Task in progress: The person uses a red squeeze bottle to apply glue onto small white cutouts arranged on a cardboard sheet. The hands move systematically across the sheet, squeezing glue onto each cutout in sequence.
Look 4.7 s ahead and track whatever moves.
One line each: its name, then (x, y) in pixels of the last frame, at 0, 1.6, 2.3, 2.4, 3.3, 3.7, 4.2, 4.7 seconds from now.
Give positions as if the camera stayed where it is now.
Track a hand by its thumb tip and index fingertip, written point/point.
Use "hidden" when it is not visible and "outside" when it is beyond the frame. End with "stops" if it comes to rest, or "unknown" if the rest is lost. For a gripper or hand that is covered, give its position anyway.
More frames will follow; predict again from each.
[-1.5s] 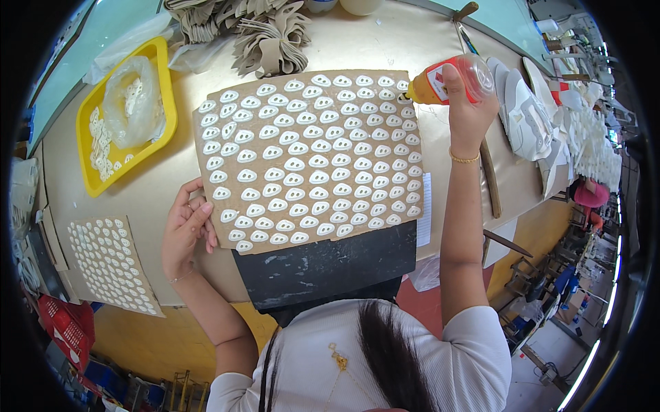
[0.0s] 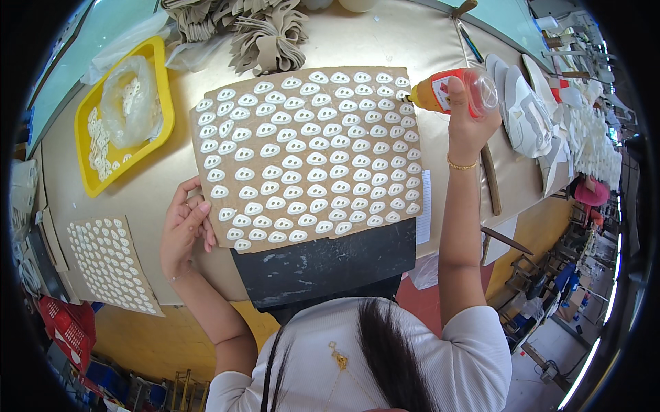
red-labeled glue squeeze bottle with yellow nozzle: (453, 92) (453, 100) (452, 91) (454, 91) (452, 111) (441, 91) (445, 96) (434, 97)
right hand: (448, 78)/(458, 74) (445, 88)/(460, 85) (443, 78)/(453, 72) (446, 75)/(455, 71) (448, 98)/(458, 94) (439, 78)/(446, 74) (443, 82)/(451, 76) (423, 86)/(435, 80)

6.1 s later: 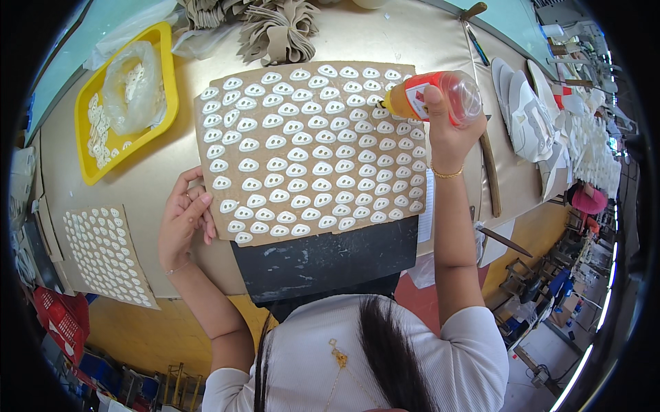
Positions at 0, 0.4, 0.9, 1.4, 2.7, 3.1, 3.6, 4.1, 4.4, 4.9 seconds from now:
red-labeled glue squeeze bottle with yellow nozzle: (433, 97) (424, 89) (417, 84) (402, 84) (401, 84) (390, 78) (396, 88) (379, 86) (370, 77) (370, 77)
right hand: (421, 88)/(435, 79) (408, 78)/(425, 71) (403, 75)/(418, 66) (380, 77)/(400, 64) (388, 76)/(408, 61) (371, 71)/(389, 57) (380, 80)/(396, 66) (355, 86)/(380, 68) (350, 71)/(370, 55) (349, 71)/(369, 55)

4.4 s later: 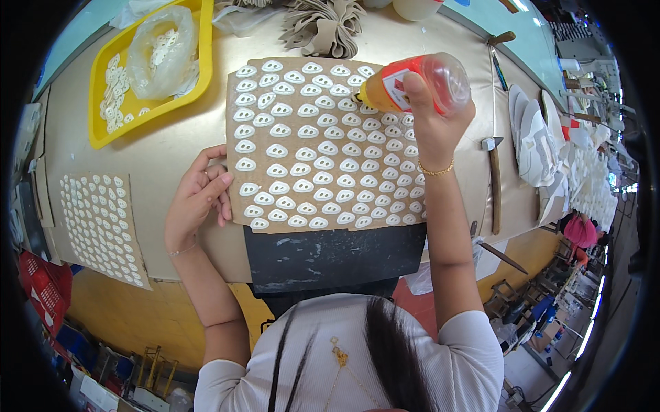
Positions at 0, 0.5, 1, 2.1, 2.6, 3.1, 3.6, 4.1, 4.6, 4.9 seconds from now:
red-labeled glue squeeze bottle with yellow nozzle: (414, 85) (413, 86) (395, 94) (388, 77) (368, 82) (494, 98) (420, 118) (392, 94) (397, 98) (389, 110)
right hand: (399, 77)/(416, 66) (397, 76)/(413, 65) (369, 91)/(392, 76) (366, 71)/(386, 56) (336, 84)/(364, 60) (536, 106)/(507, 81) (430, 119)/(439, 99) (387, 84)/(399, 71) (389, 88)/(401, 75) (372, 108)/(393, 86)

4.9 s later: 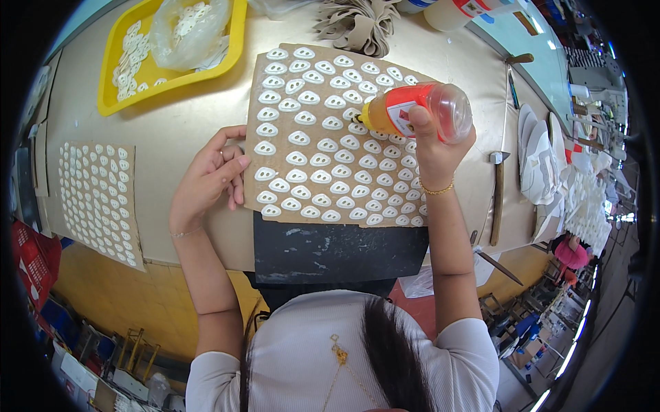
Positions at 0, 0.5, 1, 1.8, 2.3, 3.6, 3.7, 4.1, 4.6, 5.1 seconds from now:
red-labeled glue squeeze bottle with yellow nozzle: (417, 112) (418, 102) (480, 89) (404, 115) (418, 131) (395, 139) (401, 136) (411, 156) (396, 154) (392, 157)
right hand: (403, 108)/(422, 90) (399, 99)/(426, 83) (526, 109)/(494, 76) (385, 116)/(404, 91) (397, 129)/(420, 109) (373, 141)/(397, 116) (380, 137)/(404, 114) (393, 160)/(417, 134) (374, 160)/(403, 127) (374, 166)/(396, 130)

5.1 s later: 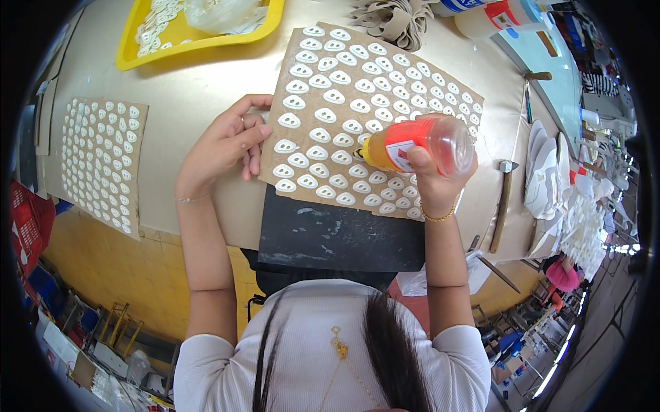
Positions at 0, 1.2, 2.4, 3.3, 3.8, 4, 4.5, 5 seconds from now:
red-labeled glue squeeze bottle with yellow nozzle: (418, 145) (422, 160) (414, 184) (423, 182) (427, 202) (419, 206) (413, 187) (414, 196)
right hand: (401, 150)/(423, 121) (407, 165)/(426, 133) (389, 191)/(419, 158) (402, 184)/(430, 159) (410, 201)/(434, 179) (401, 207)/(428, 182) (390, 192)/(423, 161) (403, 200)/(427, 165)

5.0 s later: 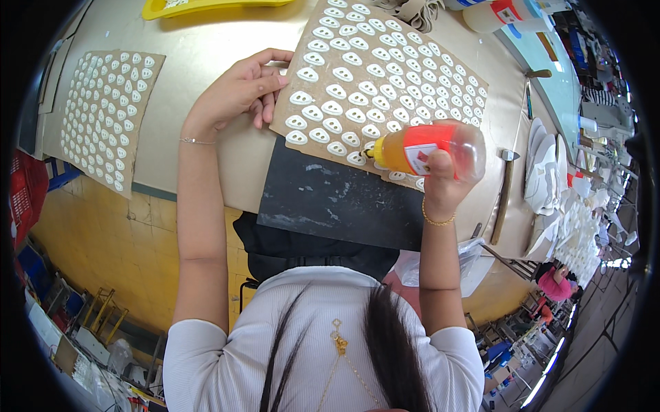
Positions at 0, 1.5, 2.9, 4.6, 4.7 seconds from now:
red-labeled glue squeeze bottle with yellow nozzle: (429, 151) (450, 168) (444, 170) (452, 171) (450, 170)
left hand: (291, 74)/(296, 61) (288, 77)/(295, 64) (284, 74)/(289, 75) stops
right hand: (420, 152)/(441, 126) (456, 183)/(460, 140) (440, 173)/(460, 150) (447, 169)/(469, 153) (441, 167)/(465, 151)

